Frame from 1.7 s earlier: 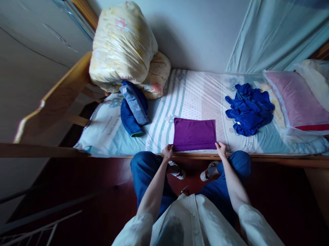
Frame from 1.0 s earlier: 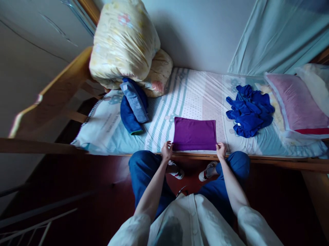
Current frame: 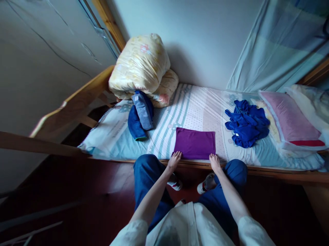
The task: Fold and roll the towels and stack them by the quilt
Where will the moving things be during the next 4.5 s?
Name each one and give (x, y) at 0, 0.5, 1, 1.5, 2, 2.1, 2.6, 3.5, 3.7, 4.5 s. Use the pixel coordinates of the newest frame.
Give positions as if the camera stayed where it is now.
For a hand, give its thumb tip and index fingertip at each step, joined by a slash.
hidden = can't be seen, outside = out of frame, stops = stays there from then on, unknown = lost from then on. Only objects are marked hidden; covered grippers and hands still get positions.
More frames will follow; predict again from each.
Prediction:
left hand: (176, 159)/(183, 152) (175, 163)/(181, 158) (175, 155)/(176, 153) (174, 151)/(174, 154) (174, 151)/(174, 152) (174, 151)/(174, 152) (173, 152)/(173, 149) (179, 155)/(183, 149) (178, 156)/(183, 151) (177, 160)/(181, 157)
right hand: (211, 159)/(207, 155) (213, 162)/(209, 160) (214, 157)/(213, 155) (213, 154)/(213, 156) (212, 154)/(213, 155) (213, 154)/(213, 155) (215, 153)/(215, 152) (209, 156)/(205, 151) (209, 156)/(205, 151) (212, 159)/(208, 158)

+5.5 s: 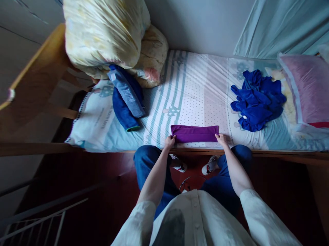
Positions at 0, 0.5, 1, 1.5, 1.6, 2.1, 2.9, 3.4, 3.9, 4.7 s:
purple towel: (195, 134) (195, 133) (196, 133) (195, 132) (196, 132) (195, 142) (196, 137) (196, 137) (200, 136) (194, 123)
left hand: (175, 135)/(174, 138) (174, 135)/(173, 136) (181, 144)/(182, 135) (180, 137)/(182, 132) (180, 137)/(182, 133) (179, 149)/(182, 143) (175, 135)/(174, 136) (176, 135)/(174, 134) (183, 140)/(187, 129) (182, 134)/(182, 126)
right hand: (215, 134)/(216, 136) (215, 135)/(217, 135) (211, 144)/(208, 135) (209, 139)/(208, 132) (209, 139)/(208, 132) (212, 147)/(207, 142) (213, 136)/(216, 135) (214, 136)/(216, 134) (210, 139)/(212, 141) (195, 115)/(197, 115)

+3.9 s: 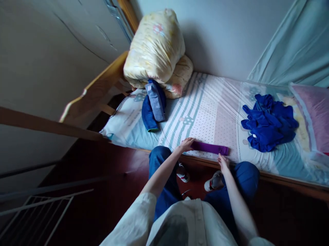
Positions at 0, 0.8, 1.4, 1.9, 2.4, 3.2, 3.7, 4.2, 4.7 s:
purple towel: (208, 148) (204, 135) (159, 108) (155, 114) (154, 118) stops
blue towel: hidden hidden hidden hidden hidden hidden hidden (259, 140) (267, 139)
left hand: (192, 149)/(197, 139) (192, 143)/(194, 136) (164, 125)/(156, 123) (161, 128)/(154, 127) (166, 134)/(152, 135) (186, 156)/(187, 148) (184, 156)/(185, 148) (181, 156)/(184, 148) (180, 156)/(184, 147)
right hand: (218, 152)/(219, 155) (206, 127)/(209, 127) (128, 112)/(135, 107) (126, 120)/(131, 115) (141, 125)/(150, 110) (249, 148)/(252, 146) (251, 138)/(258, 135) (258, 134)/(261, 134) (264, 134)/(264, 133)

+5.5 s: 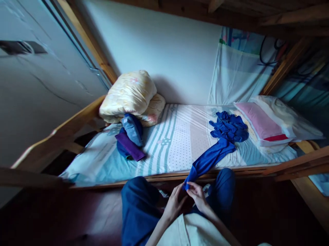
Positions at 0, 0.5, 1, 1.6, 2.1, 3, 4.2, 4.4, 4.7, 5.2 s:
blue towel: (210, 159) (204, 166) (204, 167) (200, 173) (188, 183) (144, 222) outside (107, 225) (151, 181) (171, 181)
left hand: (184, 197)/(185, 184) (177, 195)/(180, 191) (180, 199)/(184, 192) (178, 206)/(182, 206) (149, 217)/(159, 213) (128, 240)/(152, 217) unknown
right hand: (186, 190)/(186, 184) (189, 190)/(188, 189) (179, 198)/(174, 198) (171, 210)/(178, 202) (177, 204)/(177, 205) (153, 217)/(157, 216) (197, 183)/(195, 184) (212, 169)/(209, 169) (230, 159)/(228, 158) (248, 164)/(245, 164)

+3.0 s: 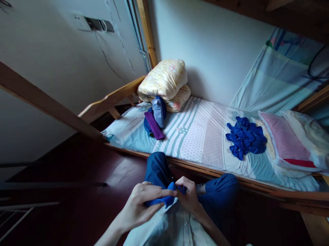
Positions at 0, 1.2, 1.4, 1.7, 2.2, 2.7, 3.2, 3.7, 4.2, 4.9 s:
blue towel: (171, 192) (120, 202) (138, 183) (168, 161) (190, 168) (197, 163) (203, 126) (197, 141) (198, 147) (193, 145)
right hand: (172, 191)/(173, 192) (204, 177)/(202, 178) (223, 170)/(219, 170) (245, 167)/(242, 165) (264, 179)/(260, 178) (251, 154)/(249, 156) (248, 138)/(246, 137) (231, 158)/(226, 156) (232, 170)/(228, 166) (231, 167)/(230, 163)

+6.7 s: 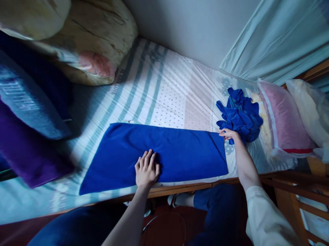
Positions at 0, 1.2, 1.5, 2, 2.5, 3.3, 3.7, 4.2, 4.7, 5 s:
left hand: (157, 163)/(156, 151) (157, 163)/(156, 151) (157, 163)/(157, 152) (157, 163)/(156, 152) (161, 163)/(159, 150) (140, 145)/(139, 131) (146, 152)/(145, 138) (148, 157)/(148, 143) stops
right hand: (217, 134)/(219, 133) (217, 153)/(220, 145) (212, 159)/(214, 150) (171, 152)/(175, 140) (170, 152)/(172, 141) (170, 153)/(172, 141) (169, 153)/(172, 141) (172, 153)/(174, 142) (213, 145)/(218, 141) (177, 175)/(176, 177)

